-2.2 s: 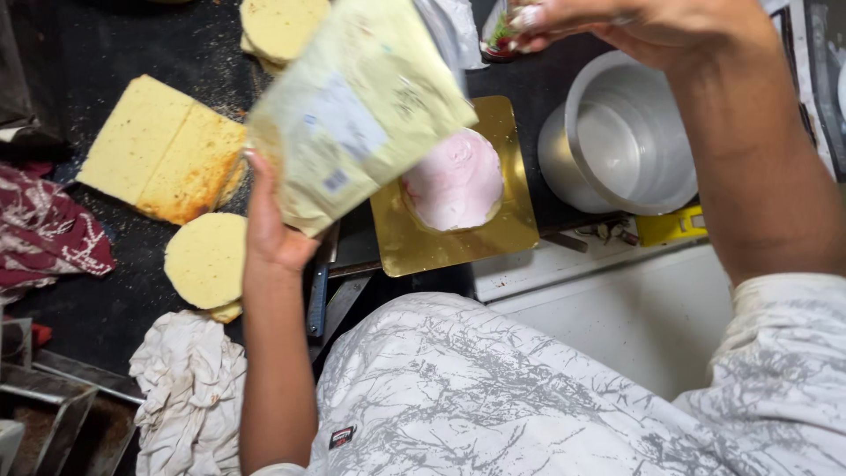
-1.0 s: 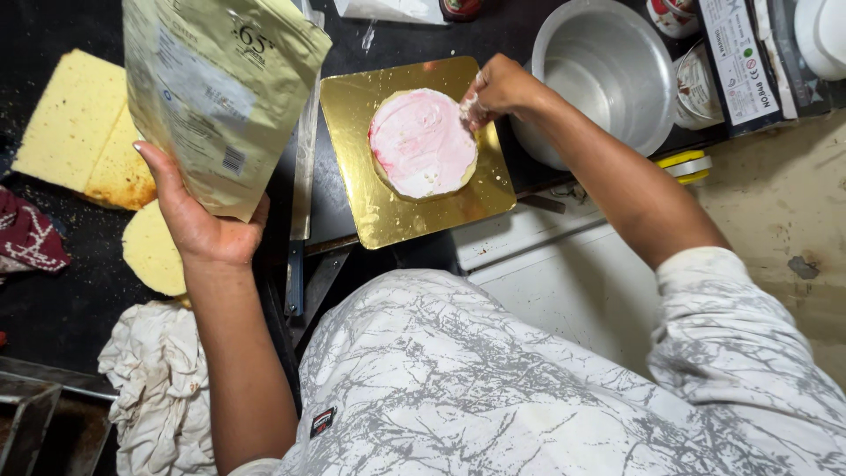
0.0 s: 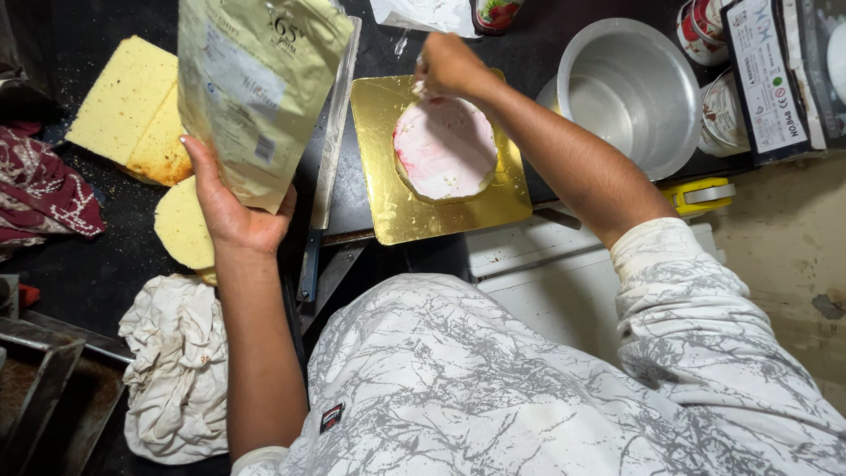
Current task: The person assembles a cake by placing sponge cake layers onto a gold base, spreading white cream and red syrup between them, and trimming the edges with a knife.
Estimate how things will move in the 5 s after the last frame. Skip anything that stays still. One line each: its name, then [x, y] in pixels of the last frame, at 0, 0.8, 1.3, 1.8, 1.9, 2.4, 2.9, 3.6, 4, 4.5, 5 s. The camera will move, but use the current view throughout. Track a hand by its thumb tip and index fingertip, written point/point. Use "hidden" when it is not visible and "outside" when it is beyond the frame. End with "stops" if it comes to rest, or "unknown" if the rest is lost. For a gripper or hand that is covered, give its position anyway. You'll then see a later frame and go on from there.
pale yellow chips pouch: [255, 86] [277, 71] [297, 72] [322, 62] [327, 59] [327, 65] [356, 61] [437, 75] [475, 77] [473, 38] [361, 48]
left hand: [180, 140]/[229, 110] [208, 116]/[256, 90] [225, 114]/[272, 93] [251, 104]/[296, 88] [254, 103]/[300, 87] [247, 109]/[295, 92] [273, 107]/[317, 91] [335, 96]/[386, 83] [366, 66]/[413, 62] [365, 27]/[420, 22] [256, 71]/[309, 53]
right hand: [423, 89]/[421, 87] [420, 122]/[415, 116] [439, 152]/[433, 152] [493, 141]/[479, 136] [487, 119]/[476, 114] [493, 122]/[484, 114] [501, 141]/[500, 139] [564, 6]/[529, 2] [561, 47]/[553, 30] outside [492, 36]/[493, 32]

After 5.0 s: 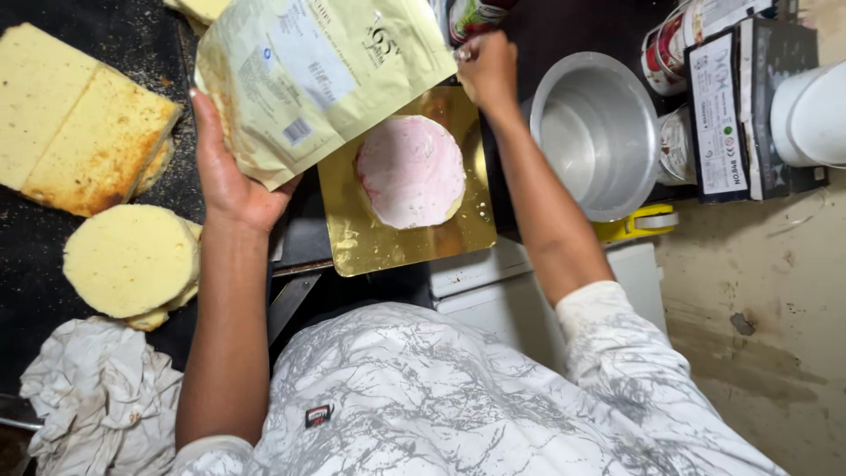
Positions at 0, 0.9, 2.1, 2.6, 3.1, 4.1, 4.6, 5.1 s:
pale yellow chips pouch: [317, 73] [284, 101] [287, 56] [562, 34] outside [643, 23] stops
rectangular sponge cake slice: [37, 106] [37, 106] [37, 106] [37, 106] [37, 106] [33, 97] outside [519, 143]
left hand: [188, 99]/[255, 71] [162, 131]/[220, 92] [170, 117]/[222, 94] [444, 33]/[480, 55] outside [53, 98]/outside [14, 85]/outside [402, 80]/[394, 53]
right hand: [459, 55]/[461, 51] [494, 155]/[482, 147] [435, 138]/[429, 125] [455, 170]/[459, 161] outside [441, 166]/[435, 147] [433, 160]/[431, 151] [596, 138]/[586, 106]

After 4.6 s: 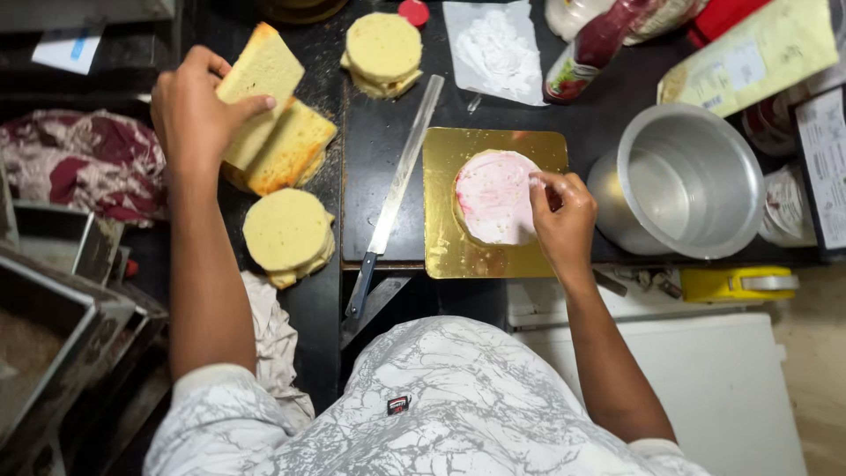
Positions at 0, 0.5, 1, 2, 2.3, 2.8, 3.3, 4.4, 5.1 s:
rectangular sponge cake slice: [259, 93] [629, 167] [589, 231] [743, 172] [643, 204] [751, 160] [639, 202] [731, 156] [727, 155]
left hand: [270, 103]/[224, 75] [521, 110]/[515, 95] [548, 158]/[538, 161] [511, 173]/[515, 177] [554, 170]/[557, 171] [727, 116]/[737, 144] [661, 117]/[657, 110] [744, 166]/[734, 149] [737, 167]/[727, 166]
right hand: [535, 183]/[534, 177] [693, 169]/[685, 147] [559, 253]/[596, 226] [743, 184]/[749, 161] [636, 202]/[638, 203] [765, 170]/[764, 161] [641, 194]/[637, 187] [781, 154]/[748, 154] [765, 153]/[723, 172]

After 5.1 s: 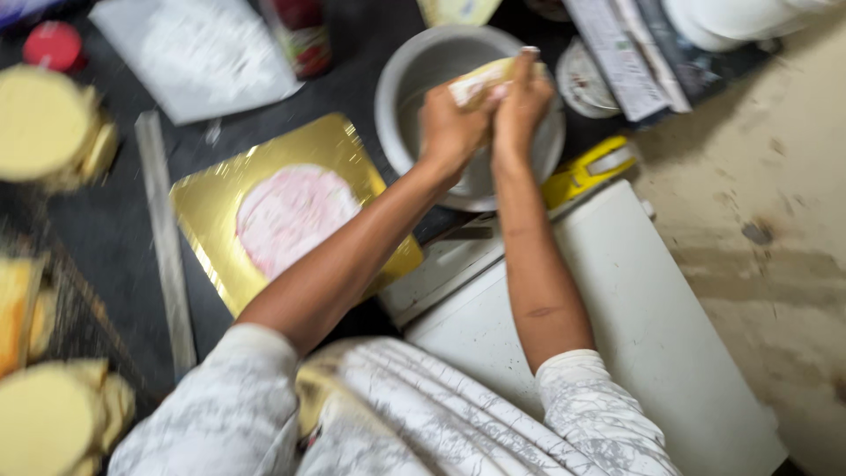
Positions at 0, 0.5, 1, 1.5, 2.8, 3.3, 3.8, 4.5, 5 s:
rectangular sponge cake slice: [484, 82] [385, 166] [317, 259] [308, 242] [290, 192] [291, 194] [281, 203] [286, 197] [286, 197]
rectangular sponge cake slice: [13, 315] [13, 315] [13, 315] [13, 315] [13, 315] [13, 315] outside [435, 140] [450, 119]
left hand: [499, 91]/[494, 90] [355, 169]/[349, 136] [280, 273]/[258, 248] [264, 282]/[234, 225] [250, 202]/[209, 172] [253, 211]/[216, 185] [33, 293]/outside [326, 119]/[289, 96] [416, 155]/[403, 137]
right hand: [529, 49]/[504, 85] [422, 158]/[423, 127] [352, 241]/[363, 213] [361, 240]/[356, 205] [322, 175]/[337, 150] [338, 194]/[344, 164] [324, 206]/[329, 182] [470, 142]/[476, 91] [468, 109]/[472, 103]

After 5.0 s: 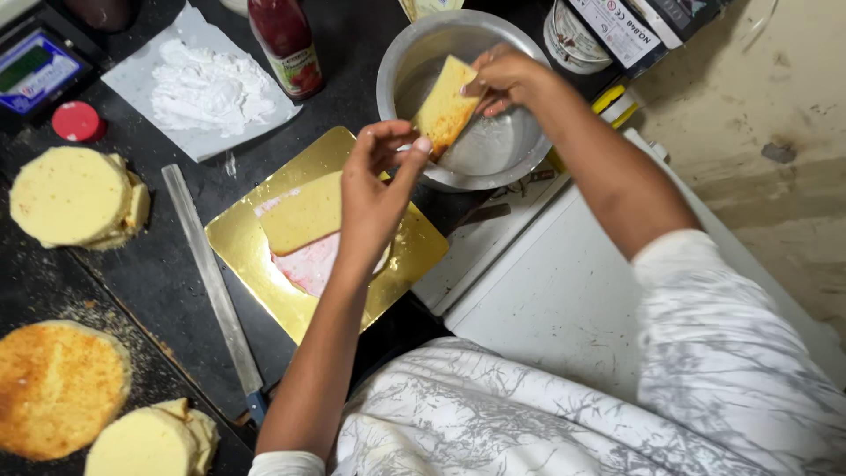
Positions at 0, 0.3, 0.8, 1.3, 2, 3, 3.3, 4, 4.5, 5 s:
rectangular sponge cake slice: [447, 106] [455, 95] [472, 116] [489, 62] [480, 79] [484, 62] [502, 74] [340, 253] stops
left hand: [425, 145]/[409, 131] [365, 59]/[454, 60] [282, 54]/[312, 52] [417, 84]/[413, 79] [513, 75]/[508, 70] [488, 42]/[494, 79] [485, 34]/[490, 75] [306, 268]/[275, 254] [336, 303]/[255, 248] [322, 283]/[237, 236]
right hand: [462, 91]/[466, 85] [496, 78]/[504, 37] [474, 95]/[472, 85] [487, 65]/[488, 33] [539, 22]/[511, 50] [534, 19]/[516, 58] [547, 9]/[529, 51] [372, 236]/[381, 210] [356, 216]/[365, 169] [343, 205]/[344, 159]

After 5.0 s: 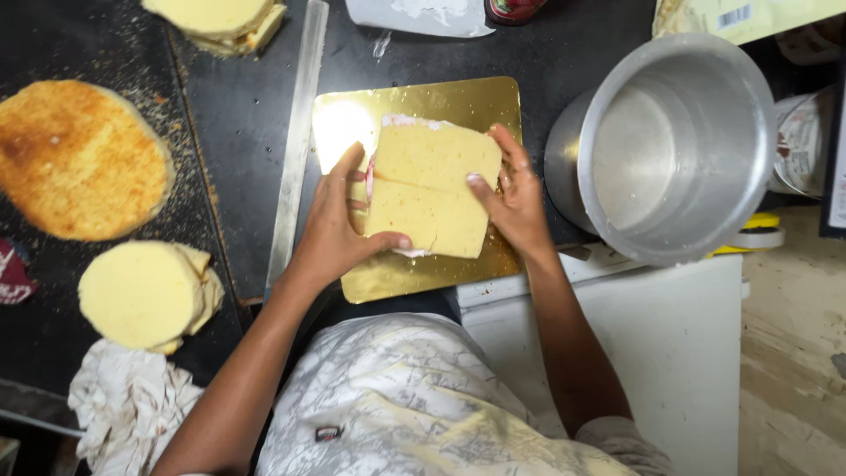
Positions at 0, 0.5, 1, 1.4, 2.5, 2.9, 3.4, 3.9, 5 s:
rectangular sponge cake slice: [438, 155] [437, 161] [442, 153] [440, 152] [471, 142] [440, 148] stops
long knife with blue handle: [293, 172] [293, 172] [293, 172] [293, 172] [293, 172] [293, 172] [293, 172] [312, 188] [322, 156]
left hand: [406, 245]/[353, 147] [414, 141]/[405, 93] [416, 171]/[400, 93] [389, 248]/[398, 169] [479, 142]/[470, 116] [373, 236]/[354, 198] [349, 245]/[339, 224] [288, 320]/[252, 279] [348, 331]/[344, 303]
right hand: [469, 179]/[496, 129] [464, 179]/[482, 131] [470, 182]/[502, 121] [456, 253]/[463, 196] [477, 151]/[485, 111] [456, 255]/[455, 216] [446, 271]/[448, 223] [376, 278]/[373, 258] [312, 211]/[307, 179]

